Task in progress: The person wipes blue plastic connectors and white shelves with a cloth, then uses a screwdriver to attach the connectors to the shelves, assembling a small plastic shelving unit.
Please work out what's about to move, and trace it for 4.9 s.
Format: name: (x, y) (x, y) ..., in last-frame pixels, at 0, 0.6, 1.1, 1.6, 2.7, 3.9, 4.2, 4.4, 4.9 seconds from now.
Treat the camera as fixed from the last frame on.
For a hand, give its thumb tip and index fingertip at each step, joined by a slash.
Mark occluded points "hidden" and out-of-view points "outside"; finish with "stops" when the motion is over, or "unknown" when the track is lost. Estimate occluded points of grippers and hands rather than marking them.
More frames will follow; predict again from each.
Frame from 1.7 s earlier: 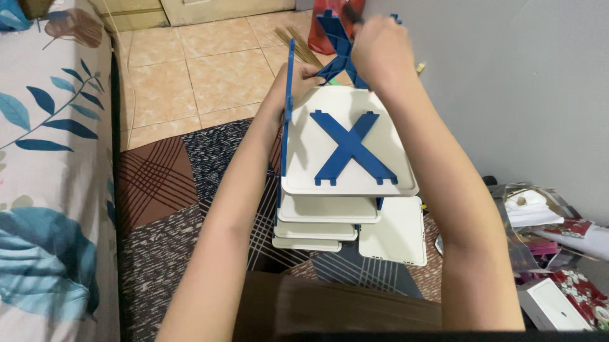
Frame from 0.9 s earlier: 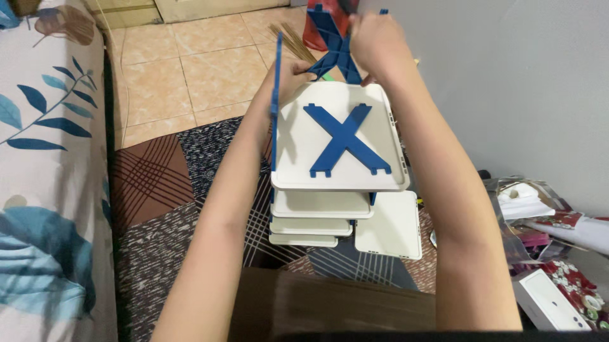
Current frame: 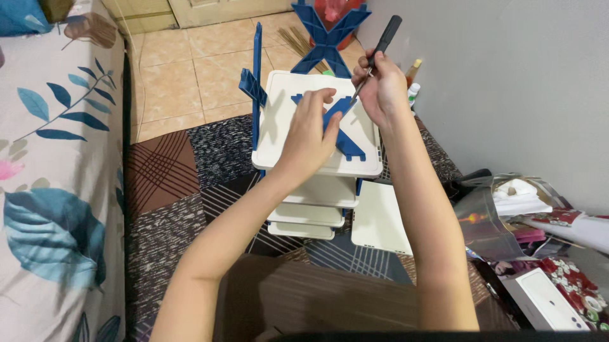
black-handled screwdriver: (373, 63) (372, 99) (370, 81) (354, 78) hidden (366, 96) (357, 70) (332, 75) hidden
white and blue plastic shelving unit: (314, 157) (314, 157) (314, 157) (309, 156) (309, 155) (319, 167) (318, 174) (313, 171) (319, 169)
left hand: (337, 116)/(332, 96) (336, 112)/(332, 121) (335, 75)/(326, 59) (315, 68)/(296, 38) (315, 69)/(298, 30) (288, 129)/(269, 111) (234, 88)/(235, 80) (287, 90)/(275, 84) (280, 85)/(270, 87)
right hand: (380, 51)/(369, 54) (374, 98)/(382, 93) (365, 88)/(363, 71) (354, 79)/(350, 76) (357, 74)/(350, 73) (366, 106)/(375, 102) (361, 78)/(363, 72) (344, 74)/(337, 71) (334, 74)/(330, 75)

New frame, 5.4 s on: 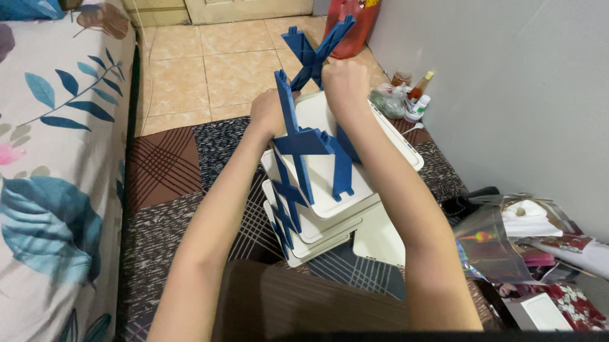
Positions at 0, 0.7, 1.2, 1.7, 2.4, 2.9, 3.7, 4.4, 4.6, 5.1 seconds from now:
black-handled screwdriver: hidden hidden (372, 83) (383, 104) (395, 117) (378, 66) (356, 77) stops
white and blue plastic shelving unit: (328, 181) (330, 180) (329, 190) (330, 188) (330, 180) (320, 173) (318, 173) (329, 177) stops
left hand: (299, 98)/(294, 97) (294, 101)/(289, 104) (272, 70)/(259, 58) (291, 162)/(258, 127) (269, 130)/(228, 100) (302, 86)/(298, 62) (297, 89)/(307, 60) (315, 94)/(320, 57) (318, 89)/(322, 55) (320, 86)/(322, 53)
right hand: (334, 75)/(333, 76) (340, 79)/(341, 57) (364, 89)/(372, 87) (379, 108)/(383, 107) (391, 123)/(403, 118) (364, 73)/(365, 70) (355, 88)/(353, 70) (352, 85)/(355, 62) stops

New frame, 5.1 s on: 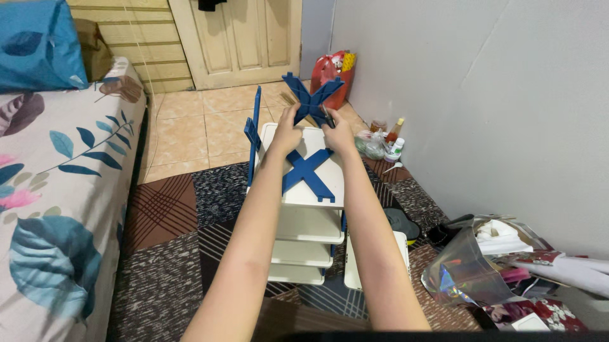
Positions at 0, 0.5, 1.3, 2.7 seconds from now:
black-handled screwdriver: (328, 118) (331, 120) (383, 138) hidden
blue X-shaped connector: (304, 169) (304, 169) (307, 165) (351, 137)
left hand: (299, 127)/(299, 102) (293, 131)/(287, 109) (315, 173)/(302, 132) (332, 131)/(340, 99)
right hand: (325, 125)/(324, 109) (328, 128)/(329, 117) (372, 137)/(376, 144) (337, 157)/(364, 125)

